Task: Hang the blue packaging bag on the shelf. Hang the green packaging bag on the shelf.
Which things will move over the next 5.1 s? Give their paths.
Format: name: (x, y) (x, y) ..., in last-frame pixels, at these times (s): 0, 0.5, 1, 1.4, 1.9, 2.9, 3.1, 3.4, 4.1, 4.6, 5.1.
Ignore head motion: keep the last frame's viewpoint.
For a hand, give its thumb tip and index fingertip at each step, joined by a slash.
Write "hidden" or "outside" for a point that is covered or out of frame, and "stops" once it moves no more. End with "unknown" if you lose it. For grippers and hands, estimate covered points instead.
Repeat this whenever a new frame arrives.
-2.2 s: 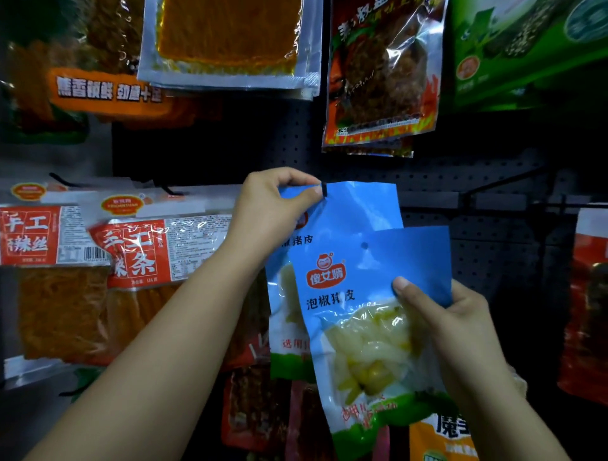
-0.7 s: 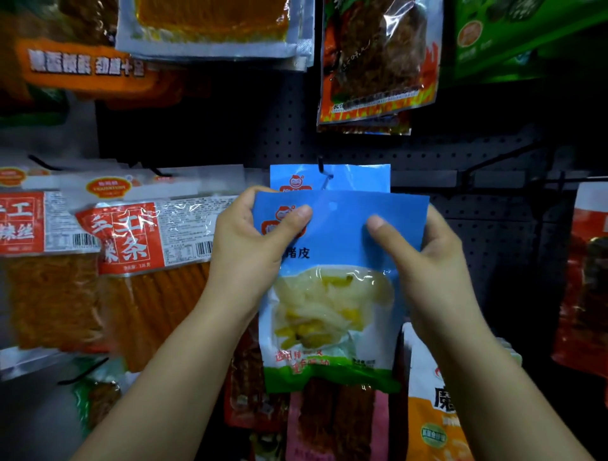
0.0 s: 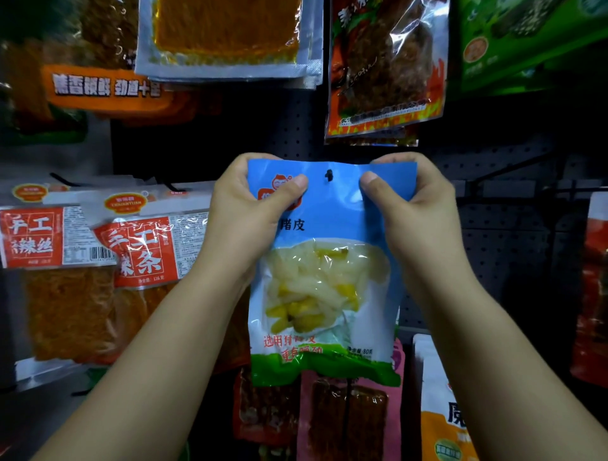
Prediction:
blue snack bag: (326, 273) (337, 265) (341, 259) (343, 257) hidden hidden hidden hidden hidden hidden hidden
left hand: (302, 175)/(283, 167) (314, 226)/(273, 168) (319, 280)/(281, 226) (298, 340)/(283, 297) outside outside outside outside outside outside outside
right hand: (367, 168)/(372, 169) (370, 189)/(381, 187) (373, 281)/(405, 245) (374, 325)/(392, 307) outside outside outside outside unknown

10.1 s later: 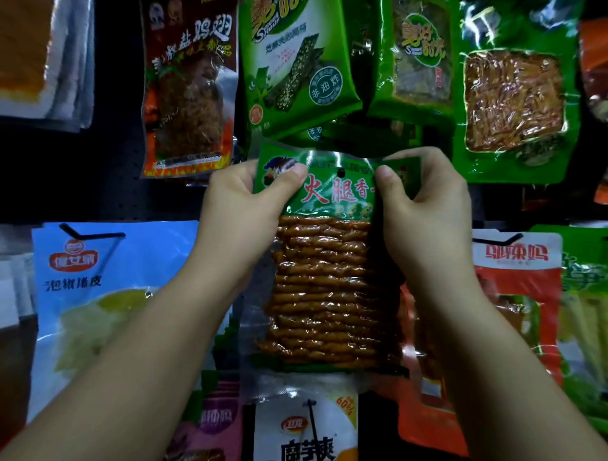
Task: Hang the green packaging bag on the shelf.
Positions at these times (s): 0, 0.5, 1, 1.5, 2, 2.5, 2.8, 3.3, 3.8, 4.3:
green dried tofu bag: (328, 271) (316, 283) (306, 276) (303, 272) (303, 262) stops
left hand: (304, 166)/(315, 166) (298, 198)/(295, 210) (292, 246)/(273, 246) (289, 274)/(274, 276) outside outside unknown
right hand: (382, 160)/(382, 161) (345, 238)/(373, 196) (329, 261)/(354, 222) (326, 281)/(351, 271) outside unknown

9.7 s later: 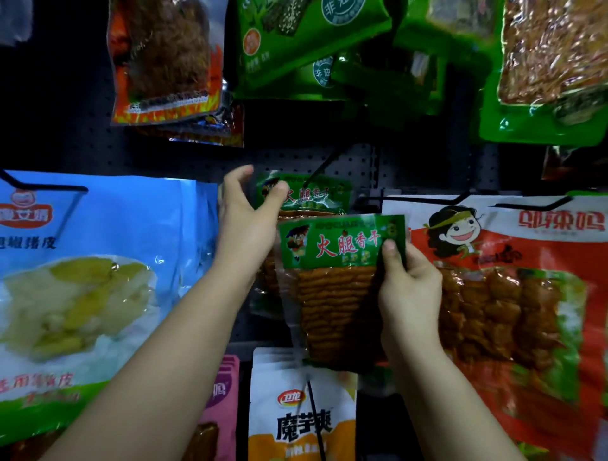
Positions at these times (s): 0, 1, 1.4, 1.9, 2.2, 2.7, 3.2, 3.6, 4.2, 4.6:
green dried tofu bag: (340, 297) (356, 240) (341, 239) (319, 245) (305, 243) (302, 239) (301, 240) (304, 247) hidden hidden
left hand: (281, 182)/(255, 165) (334, 73)/(321, 95) (317, 91)/(307, 109) (296, 202)/(270, 195) (288, 204)/(263, 201) (286, 215)/(260, 210) (281, 260)/(251, 254) (275, 345)/(256, 329) outside outside
right hand: (387, 241)/(369, 241) (416, 122)/(399, 128) (398, 137)/(387, 125) (351, 220)/(343, 227) (333, 225)/(338, 240) (332, 235)/(342, 242) (325, 267)/(333, 263) (337, 339)/(352, 324) outside outside

